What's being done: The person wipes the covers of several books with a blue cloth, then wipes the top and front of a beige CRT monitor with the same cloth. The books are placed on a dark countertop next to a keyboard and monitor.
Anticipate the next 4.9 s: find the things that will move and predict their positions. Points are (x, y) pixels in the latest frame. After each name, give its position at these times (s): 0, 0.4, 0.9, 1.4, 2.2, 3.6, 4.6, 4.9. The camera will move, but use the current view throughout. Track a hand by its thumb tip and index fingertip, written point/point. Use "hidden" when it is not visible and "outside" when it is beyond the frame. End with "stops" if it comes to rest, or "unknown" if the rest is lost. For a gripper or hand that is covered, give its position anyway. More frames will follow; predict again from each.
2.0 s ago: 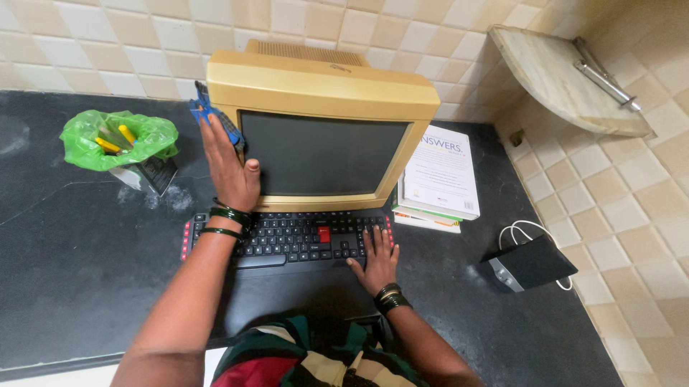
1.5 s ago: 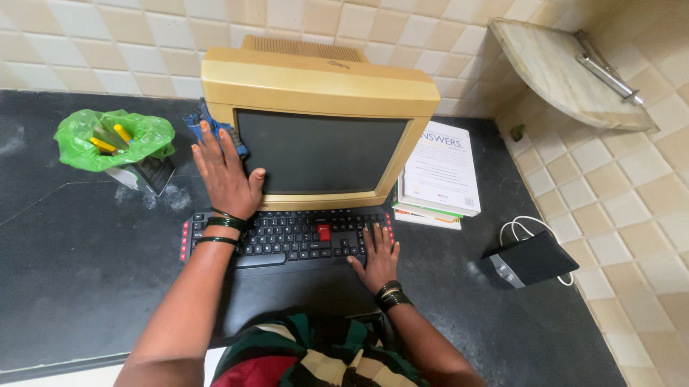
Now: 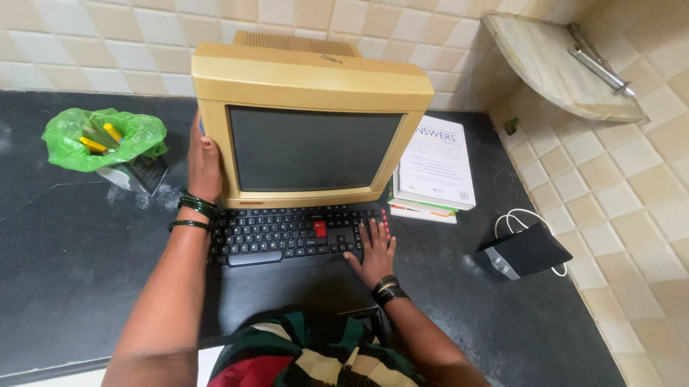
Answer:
blue cloth: (201, 126) (198, 106) (206, 149) (214, 178) (238, 174) (342, 114) (376, 141) (360, 129)
left hand: (205, 143)/(203, 107) (191, 120)/(204, 80) (204, 162)/(212, 132) (218, 197)/(218, 177) (281, 206)/(246, 175) (361, 167)/(347, 119) (376, 184)/(382, 148) (363, 176)/(366, 138)
right hand: (346, 254)/(364, 225) (346, 255)/(364, 225) (345, 253)/(367, 222) (346, 252)/(367, 222) (346, 251)/(366, 222) (352, 244)/(373, 217) (389, 295)/(413, 271) (389, 296)/(414, 272)

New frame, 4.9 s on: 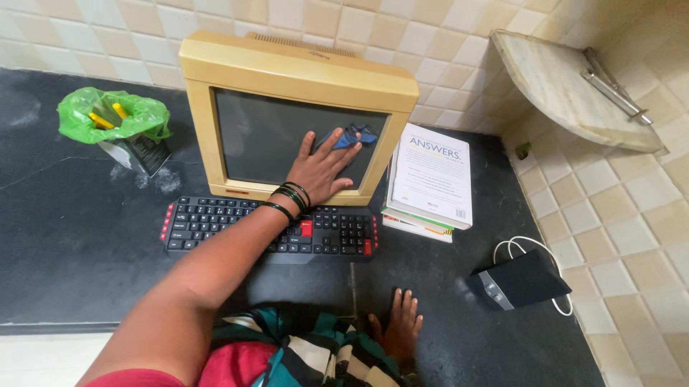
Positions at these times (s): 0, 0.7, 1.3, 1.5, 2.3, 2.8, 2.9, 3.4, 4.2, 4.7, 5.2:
blue cloth: (352, 137) (231, 131) (316, 142) (342, 157) (365, 154) (358, 187) (357, 191) (332, 191) (232, 186) (216, 146) (191, 66)
left hand: (351, 183)/(356, 145) (280, 167)/(241, 133) (337, 192)/(324, 150) (352, 205)/(348, 164) (368, 201)/(371, 162) (352, 230)/(361, 195) (348, 234)/(358, 199) (333, 227)/(339, 197) (258, 219)/(241, 186) (252, 183)/(225, 147) (254, 120)/(207, 72)

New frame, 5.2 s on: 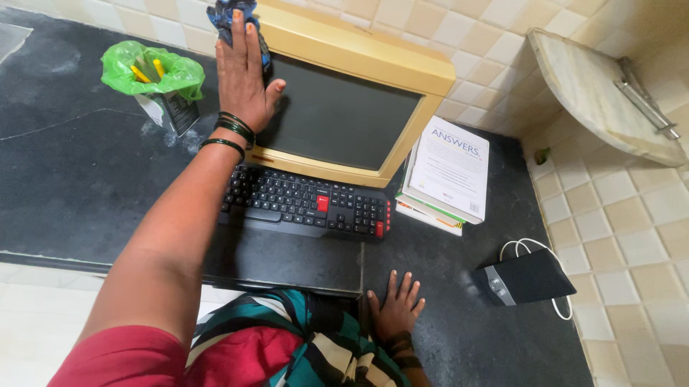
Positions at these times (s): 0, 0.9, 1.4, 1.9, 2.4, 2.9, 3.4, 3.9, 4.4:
blue cloth: (235, 19) (245, 134) (264, 162) (306, 170) (375, 184) (425, 134) (457, 73) (423, 140) (409, 166)
left hand: (286, 82)/(248, 27) (286, 162)/(251, 132) (300, 170)/(262, 156) (334, 204)/(315, 171) (358, 220)/(373, 188) (405, 175)/(426, 143) (449, 121)/(444, 92) (408, 167)/(407, 156) (387, 184)/(398, 173)

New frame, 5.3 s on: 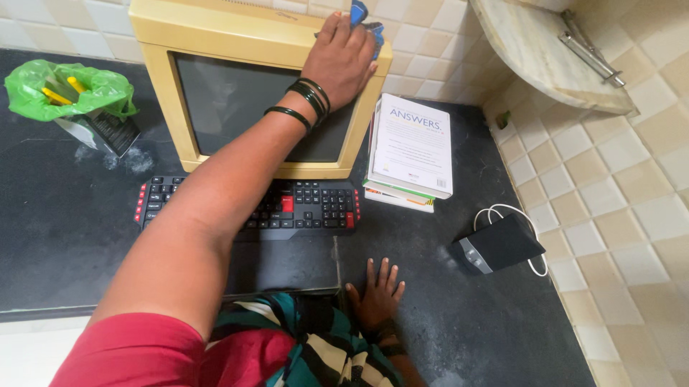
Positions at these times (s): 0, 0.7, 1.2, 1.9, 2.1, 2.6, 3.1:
blue cloth: (363, 24) (216, 8) (166, 8) (140, 25) (146, 45) (177, 126) (202, 180)
left hand: (374, 63)/(369, 32) (240, 40)/(214, 6) (183, 20)/outside (193, 42)/(124, 17) (200, 64)/(131, 40) (217, 140)/(163, 127) (203, 181)/(198, 182)

